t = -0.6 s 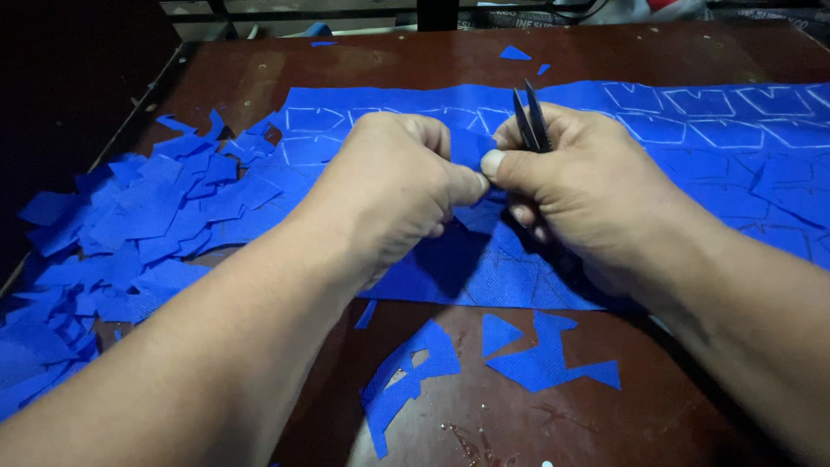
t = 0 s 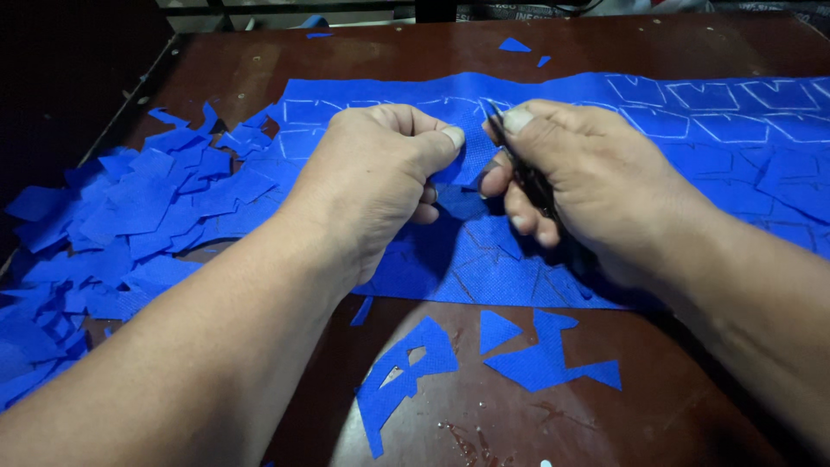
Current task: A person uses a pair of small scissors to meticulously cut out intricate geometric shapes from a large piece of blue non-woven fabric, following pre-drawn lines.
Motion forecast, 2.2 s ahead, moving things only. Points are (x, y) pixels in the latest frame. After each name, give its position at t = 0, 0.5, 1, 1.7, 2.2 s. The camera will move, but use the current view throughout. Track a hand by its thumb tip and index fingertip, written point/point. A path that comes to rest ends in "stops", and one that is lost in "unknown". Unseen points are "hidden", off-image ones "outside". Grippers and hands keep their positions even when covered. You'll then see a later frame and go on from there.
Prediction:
small black scissors: (528, 175) (521, 184) (530, 176) (522, 182) (545, 173)
left hand: (461, 130)/(450, 148) (468, 150)/(453, 167) (470, 148)/(454, 167) (469, 144)/(448, 165) (451, 138)/(442, 144)
right hand: (505, 110)/(493, 174) (492, 117)/(500, 180) (502, 109)/(496, 154) (490, 122)/(508, 174) (525, 89)/(490, 128)

